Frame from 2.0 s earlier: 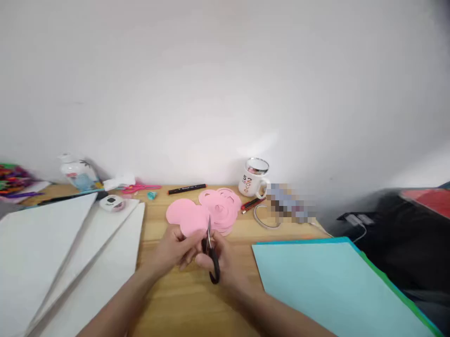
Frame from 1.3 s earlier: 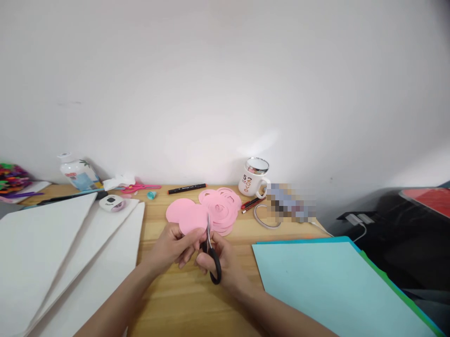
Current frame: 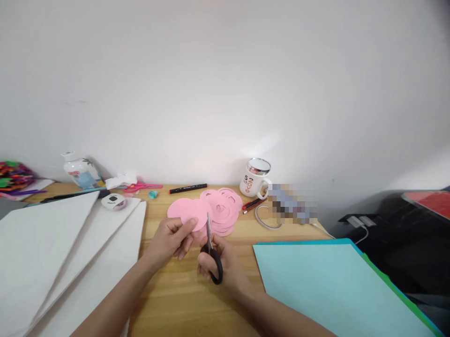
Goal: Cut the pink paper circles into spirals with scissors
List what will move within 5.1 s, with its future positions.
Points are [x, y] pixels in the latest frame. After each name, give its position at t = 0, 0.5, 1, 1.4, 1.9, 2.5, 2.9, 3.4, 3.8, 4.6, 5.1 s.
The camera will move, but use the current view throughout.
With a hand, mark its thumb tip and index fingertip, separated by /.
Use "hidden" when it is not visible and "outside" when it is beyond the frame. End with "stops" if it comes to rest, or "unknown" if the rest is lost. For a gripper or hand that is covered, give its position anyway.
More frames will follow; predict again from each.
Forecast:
left hand: [197, 220]/[189, 247] [201, 229]/[187, 250] [200, 227]/[185, 251] [198, 224]/[184, 248] [197, 222]/[181, 243] [203, 226]/[199, 250] [205, 230]/[199, 255] [202, 227]/[196, 249] stops

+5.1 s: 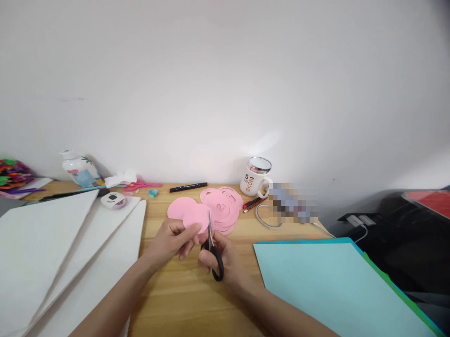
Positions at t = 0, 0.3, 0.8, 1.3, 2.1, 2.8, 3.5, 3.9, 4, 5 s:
left hand: [202, 226]/[194, 248] [198, 224]/[193, 245] [195, 219]/[189, 242] [204, 227]/[199, 249] [202, 227]/[198, 246] [201, 225]/[195, 247] [206, 229]/[200, 251] stops

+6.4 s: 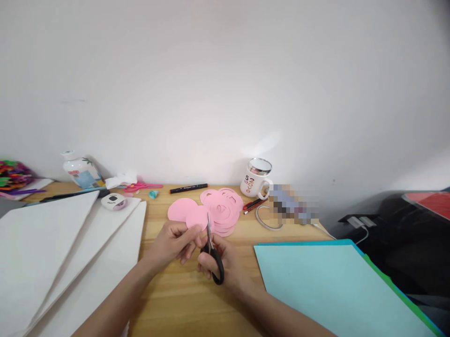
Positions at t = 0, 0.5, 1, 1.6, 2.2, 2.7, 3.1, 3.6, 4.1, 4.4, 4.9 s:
left hand: [201, 228]/[198, 249] [199, 224]/[197, 244] [205, 231]/[198, 252] [202, 226]/[193, 248] [199, 223]/[187, 249] [195, 218]/[184, 244] [204, 228]/[199, 252] [206, 231]/[200, 250] [202, 227]/[197, 247] [202, 227]/[196, 246] [199, 223]/[192, 243]

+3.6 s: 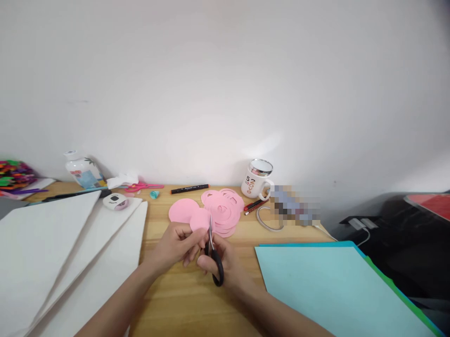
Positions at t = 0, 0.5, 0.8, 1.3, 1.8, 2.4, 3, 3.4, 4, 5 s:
left hand: [207, 232]/[201, 251] [203, 227]/[199, 247] [203, 227]/[197, 247] [200, 223]/[194, 243] [204, 228]/[199, 249] [206, 233]/[200, 250] [202, 228]/[191, 248] [199, 223]/[190, 246] [206, 231]/[200, 250] [205, 228]/[197, 251]

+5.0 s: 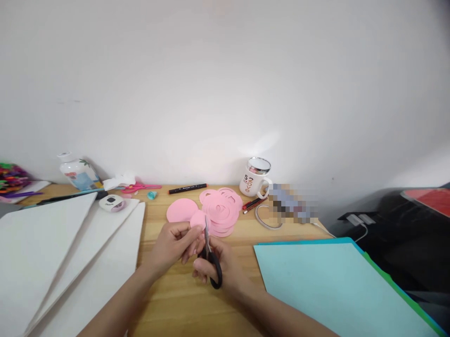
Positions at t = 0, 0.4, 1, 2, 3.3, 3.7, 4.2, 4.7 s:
left hand: [203, 228]/[195, 252] [204, 231]/[195, 249] [199, 224]/[192, 244] [205, 230]/[200, 251] [195, 221]/[185, 245] [199, 223]/[189, 246] [201, 230]/[193, 249] [199, 227]/[192, 242]

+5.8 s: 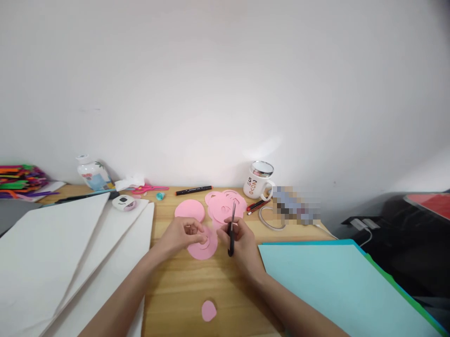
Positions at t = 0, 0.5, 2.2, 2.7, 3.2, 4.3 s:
black-handled scissors: [231, 232] [225, 235] [249, 214] [256, 209] [254, 209] [247, 216]
pink paper circle cut into a spiral: [202, 242] [203, 247] [232, 218] [233, 215] [237, 220] [225, 217]
pink paper circle: [190, 212] [190, 212] [190, 212] [189, 209] [189, 210] [181, 200]
left hand: [206, 239]/[204, 238] [199, 240]/[210, 231] [192, 223]/[191, 226] [184, 215]/[189, 215] [184, 213]/[187, 214] [172, 206]/[169, 205]
right hand: [218, 231]/[226, 223] [216, 235]/[221, 230] [238, 213]/[244, 207] [241, 209]/[247, 206] [244, 208]/[247, 206] [241, 209]/[241, 210]

